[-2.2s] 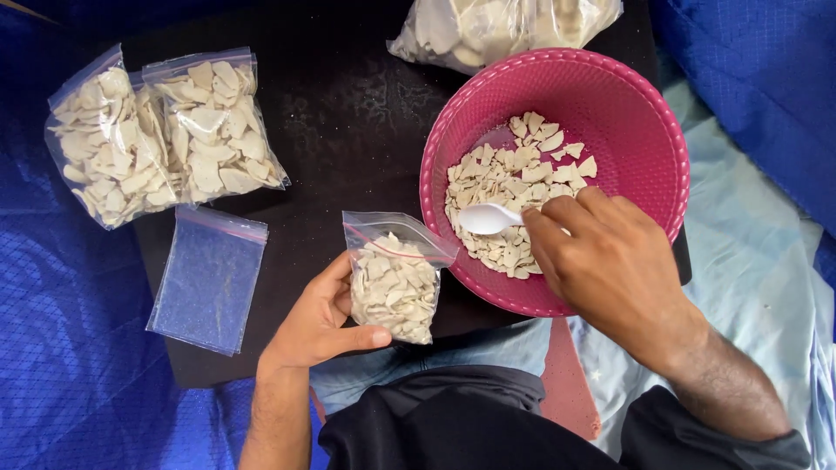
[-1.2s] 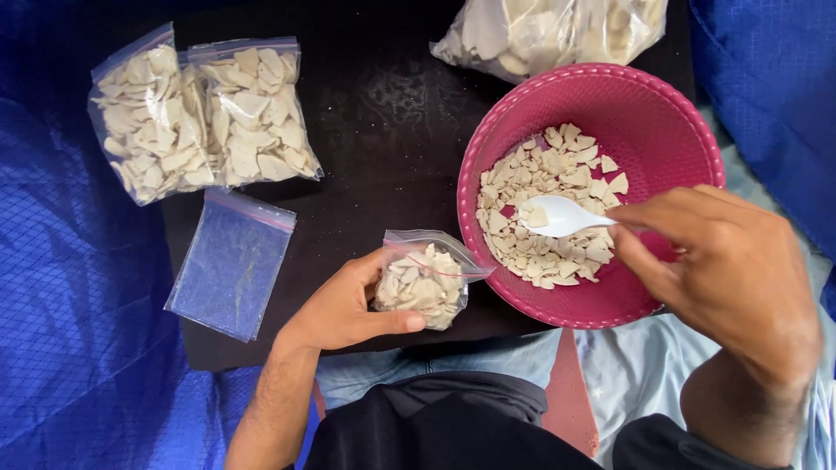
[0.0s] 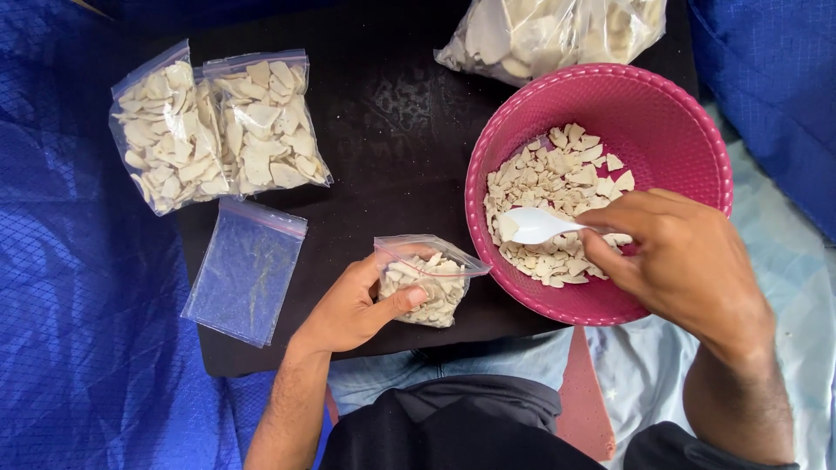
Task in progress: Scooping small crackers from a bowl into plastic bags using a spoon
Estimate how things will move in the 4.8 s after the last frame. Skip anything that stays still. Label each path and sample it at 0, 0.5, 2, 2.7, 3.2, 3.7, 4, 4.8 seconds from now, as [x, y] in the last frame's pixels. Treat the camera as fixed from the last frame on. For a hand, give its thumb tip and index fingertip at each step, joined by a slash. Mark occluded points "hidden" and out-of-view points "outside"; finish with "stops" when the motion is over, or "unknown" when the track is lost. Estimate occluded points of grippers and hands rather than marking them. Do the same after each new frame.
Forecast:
white plastic spoon: [551, 226] [553, 215] [562, 249] [577, 219] [579, 247] [524, 246] [583, 221] [526, 256]
zip bag of small cracker pieces: [425, 281] [425, 285] [433, 288] [441, 293] [439, 291] [446, 294] [438, 291] [449, 294]
left hand: [421, 291]/[434, 255] [420, 293]/[433, 258] [434, 307]/[445, 265] [441, 307]/[451, 264] [437, 300]/[449, 265] [447, 312]/[458, 263] [437, 299]/[451, 261] [449, 311]/[462, 262]
right hand: [583, 235]/[583, 225] [587, 226]/[591, 216] [593, 260]/[595, 247] [617, 239]/[619, 224] [609, 260]/[614, 251] [568, 261]/[570, 253] [614, 231]/[615, 227] [565, 275]/[568, 264]

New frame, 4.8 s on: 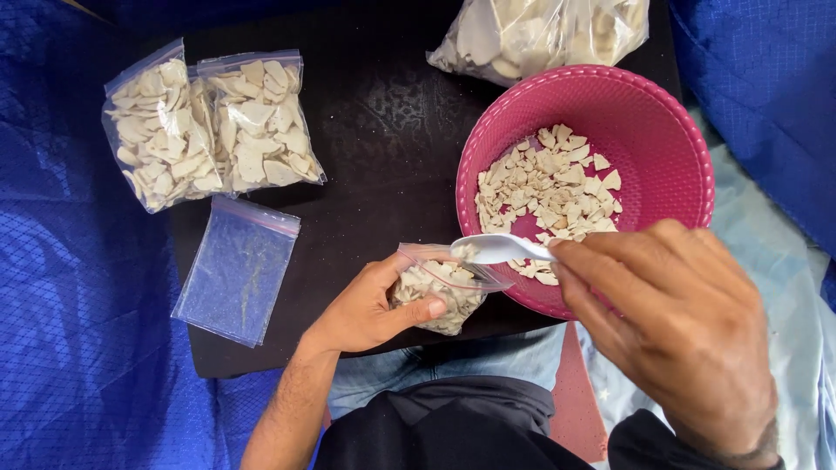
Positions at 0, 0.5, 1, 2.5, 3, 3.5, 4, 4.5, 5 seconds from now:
white plastic spoon: [515, 248] [555, 252] [556, 243] [548, 250] [582, 225] [555, 253] [531, 259] [569, 240] [572, 246]
left hand: [441, 305]/[454, 258] [434, 304]/[441, 258] [440, 311]/[445, 261] [448, 312]/[451, 264] [433, 297]/[435, 263] [442, 301]/[449, 264] stops
right hand: [553, 266]/[555, 255] [581, 262]/[595, 263] [595, 257]/[594, 245] [589, 260]/[589, 250] [616, 225]/[635, 254] [586, 263]/[587, 250] [576, 264]/[578, 260] [594, 250]/[603, 246] [609, 256]/[611, 249]

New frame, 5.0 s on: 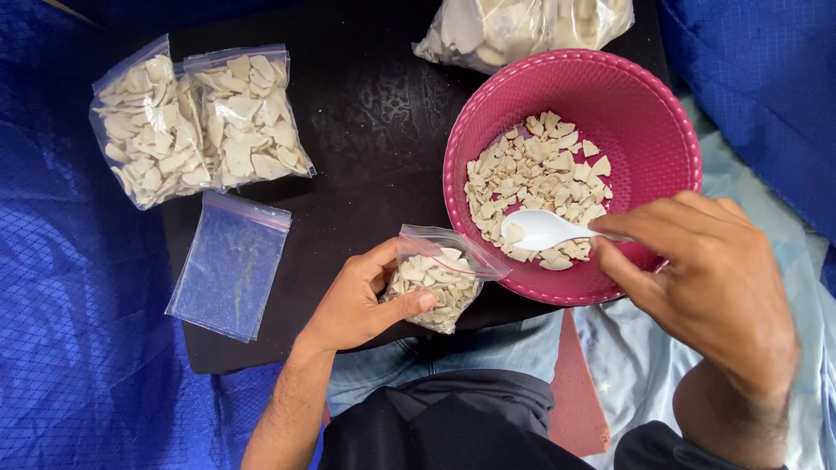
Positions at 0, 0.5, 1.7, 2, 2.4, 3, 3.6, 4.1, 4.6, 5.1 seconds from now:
zip bag of small cracker pieces: [438, 279] [420, 283] [326, 330] [326, 321] [329, 318] [313, 283] [320, 268] [296, 170] [300, 189] [297, 182]
left hand: [434, 299]/[439, 256] [419, 299]/[425, 248] [292, 325]/[290, 306] [317, 315]/[302, 296] [315, 303]/[309, 303] [254, 273]/[258, 265] [321, 322]/[306, 256] [268, 244]/[248, 170] [283, 235]/[262, 166] [282, 235]/[273, 176]
right hand: [595, 239]/[597, 232] [593, 262]/[595, 237] [362, 290]/[365, 282] [362, 281]/[365, 276] [365, 278]/[365, 271] [346, 336]/[348, 261] [349, 253]/[349, 186] [312, 198]/[320, 165] [304, 243]/[318, 206] [324, 224]/[328, 191]

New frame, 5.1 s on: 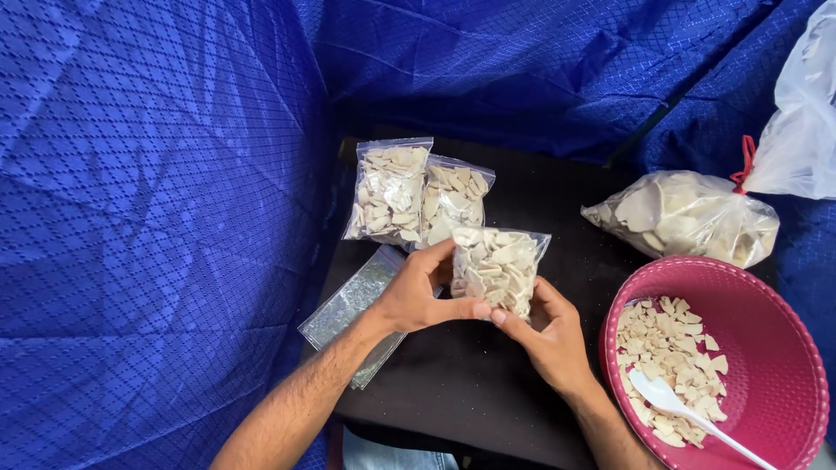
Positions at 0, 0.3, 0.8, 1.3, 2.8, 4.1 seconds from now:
zip bag of small cracker pieces: [496, 272] [484, 284] [493, 289] [487, 280] [501, 278] [508, 243]
left hand: [489, 310]/[486, 260] [491, 312]/[482, 268] [475, 280]/[465, 277] [473, 295]/[452, 269] [498, 294]/[493, 259] [419, 231]/[389, 208]
right hand: [494, 313]/[500, 287] [497, 317]/[493, 277] [494, 322]/[503, 295] [495, 323]/[494, 299] [518, 283]/[511, 264] [529, 245]/[531, 223]

